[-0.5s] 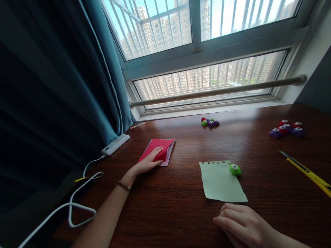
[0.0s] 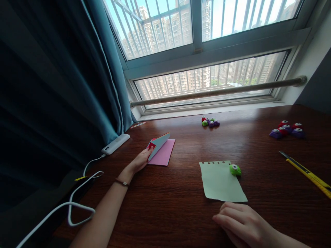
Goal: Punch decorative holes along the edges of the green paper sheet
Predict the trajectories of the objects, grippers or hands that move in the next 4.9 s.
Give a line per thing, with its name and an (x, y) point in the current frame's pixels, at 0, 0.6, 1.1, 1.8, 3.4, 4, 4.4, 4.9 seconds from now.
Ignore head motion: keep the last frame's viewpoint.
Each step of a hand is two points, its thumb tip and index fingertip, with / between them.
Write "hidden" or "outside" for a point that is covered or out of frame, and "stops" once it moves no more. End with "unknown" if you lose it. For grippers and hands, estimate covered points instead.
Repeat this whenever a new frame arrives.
left hand: (155, 147)/(160, 146) (163, 159)/(164, 147) (162, 157)/(164, 146) (152, 144)/(156, 142) (149, 149)/(154, 146) (155, 150)/(158, 145) (157, 152)/(159, 150) (157, 153)/(156, 149)
right hand: (227, 224)/(214, 225) (210, 206)/(203, 204) (170, 140)/(166, 142) (165, 150)/(164, 142) (164, 150)/(168, 141) (162, 149)/(169, 147) (165, 149)/(168, 149) (170, 150)/(169, 147)

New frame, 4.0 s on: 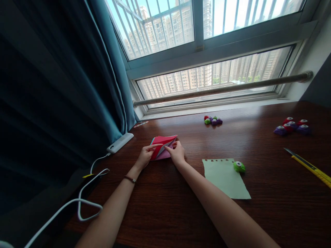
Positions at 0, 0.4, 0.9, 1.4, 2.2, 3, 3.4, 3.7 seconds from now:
red paper sheet: hidden hidden hidden hidden (166, 145) (188, 127) (192, 129) (192, 129)
left hand: (158, 148)/(161, 143) (160, 150)/(163, 148) (161, 151)/(159, 147) (162, 154)/(159, 151) (161, 153)/(160, 151) (168, 158)/(168, 148) (161, 151)/(162, 139) (160, 152)/(169, 145)
right hand: (165, 147)/(172, 145) (168, 147)/(171, 147) (173, 148)/(172, 145) (172, 147)/(173, 143) (172, 143)/(173, 143) (195, 130)/(195, 131) (199, 131)/(200, 133) (199, 131)/(200, 132)

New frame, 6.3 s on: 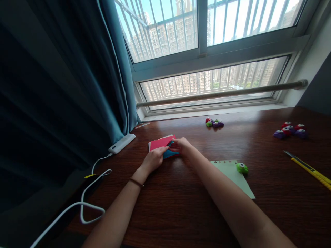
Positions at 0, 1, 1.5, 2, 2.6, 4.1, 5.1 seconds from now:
stack of colored paper: (162, 145) (166, 147) (164, 157) (163, 152) (171, 151) (166, 147) (166, 147)
blue paper sheet: (170, 152) (180, 111) (167, 146) (163, 151) (165, 150) stops
left hand: (163, 153)/(170, 147) (169, 154)/(164, 142) (146, 140)/(150, 146) (149, 140)/(151, 145) (169, 149)/(164, 139) (230, 186)/(233, 170) (242, 171)/(248, 162)
right hand: (170, 140)/(171, 142) (187, 109)/(189, 112) (180, 143)/(181, 145) (175, 146)/(174, 149) (194, 162)/(188, 157) (245, 169)/(239, 161) (240, 161)/(233, 151)

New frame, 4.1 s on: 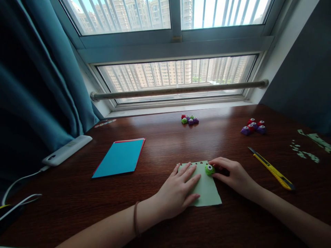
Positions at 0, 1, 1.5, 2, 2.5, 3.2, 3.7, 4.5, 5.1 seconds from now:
light green paper sheet: (203, 186) (203, 186) (203, 188) (198, 185) (197, 186) (189, 168) (190, 169) (194, 184) (195, 183)
green craft punch: (209, 169) (211, 171) (212, 170) (215, 173) (211, 172) (198, 155) (201, 156) (209, 167) (209, 167)
left hand: (198, 197)/(202, 176) (210, 179)/(217, 166) (211, 179)/(215, 160) (210, 173)/(211, 165) (210, 175)/(213, 170) (197, 154)/(197, 150) (200, 156)/(200, 153) (209, 170)/(209, 163) (208, 172)/(207, 161)
right hand: (214, 174)/(209, 165) (210, 164)/(205, 152) (208, 162)/(206, 153) (216, 153)/(212, 149) (220, 150)/(216, 149) (211, 178)/(211, 176) (212, 176)/(212, 176) (304, 126)/(302, 127) (213, 174)/(207, 162)

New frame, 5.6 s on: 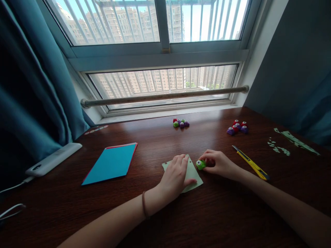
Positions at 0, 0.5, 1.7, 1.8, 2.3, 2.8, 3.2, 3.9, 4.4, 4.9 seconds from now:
green craft punch: (201, 165) (199, 162) (197, 163) (197, 163) (197, 165) (196, 169) (196, 170) (235, 129) (237, 131) (239, 133)
left hand: (195, 182)/(189, 159) (188, 169)/(180, 153) (184, 160)/(188, 158) (183, 160)/(188, 158) (183, 160)/(188, 158) (185, 162)/(186, 154) (191, 188)/(186, 171) (190, 186)/(186, 169) (192, 187)/(186, 170) (188, 185)/(180, 167)
right hand: (204, 169)/(199, 164) (203, 167)/(200, 162) (200, 168)/(199, 162) (200, 167)/(199, 162) (199, 169)/(197, 165) (199, 173)/(195, 167) (200, 174)/(197, 168) (234, 132)/(238, 128) (230, 128)/(230, 125) (187, 125)/(185, 121)

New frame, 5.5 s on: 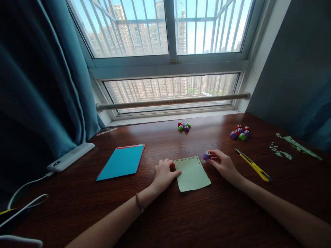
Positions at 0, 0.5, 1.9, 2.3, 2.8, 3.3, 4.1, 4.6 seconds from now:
light green paper sheet: (191, 174) (190, 165) (191, 167) (191, 167) (191, 168) (191, 172) stops
purple craft punch: (206, 156) (207, 156) (204, 158) (204, 159) (202, 163) stops
left hand: (180, 171)/(175, 170) (181, 165)/(180, 163) (181, 166)/(177, 167) (181, 166)/(177, 167) (182, 166)/(176, 167) (180, 170)/(176, 172) stops
right hand: (209, 160)/(208, 154) (210, 162)/(208, 155) (207, 165)/(206, 159) (208, 165)/(206, 160) (207, 168)/(202, 162) stops

